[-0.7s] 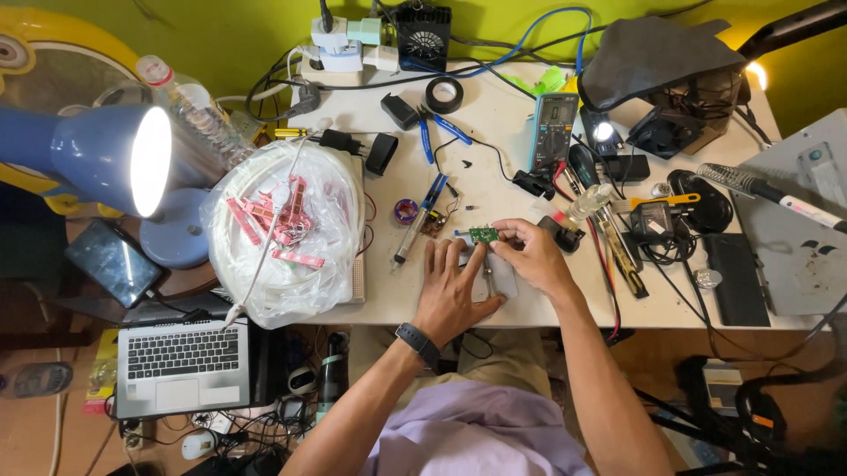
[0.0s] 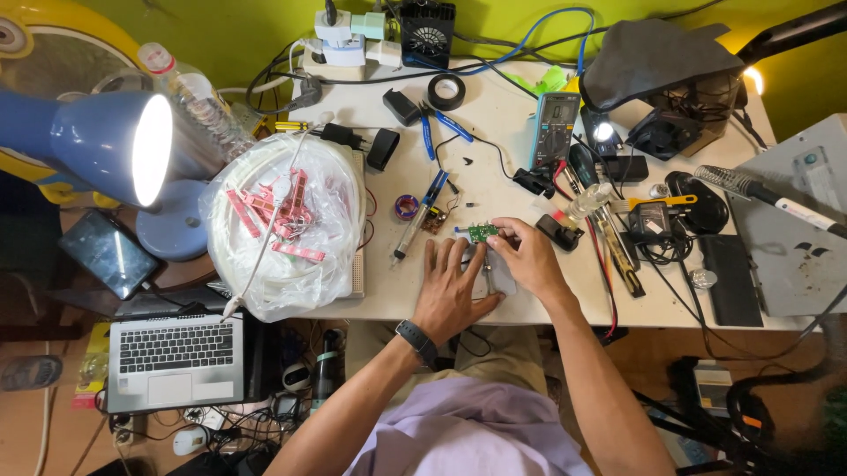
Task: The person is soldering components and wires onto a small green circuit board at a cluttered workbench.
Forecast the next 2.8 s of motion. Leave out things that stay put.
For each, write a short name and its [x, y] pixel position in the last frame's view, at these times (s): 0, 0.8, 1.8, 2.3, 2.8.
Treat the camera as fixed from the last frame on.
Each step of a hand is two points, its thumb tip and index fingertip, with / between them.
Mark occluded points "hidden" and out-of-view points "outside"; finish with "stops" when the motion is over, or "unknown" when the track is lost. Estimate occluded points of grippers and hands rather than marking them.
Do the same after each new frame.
left hand: [497, 297]/[482, 248] [506, 298]/[473, 242] [494, 274]/[475, 252] stops

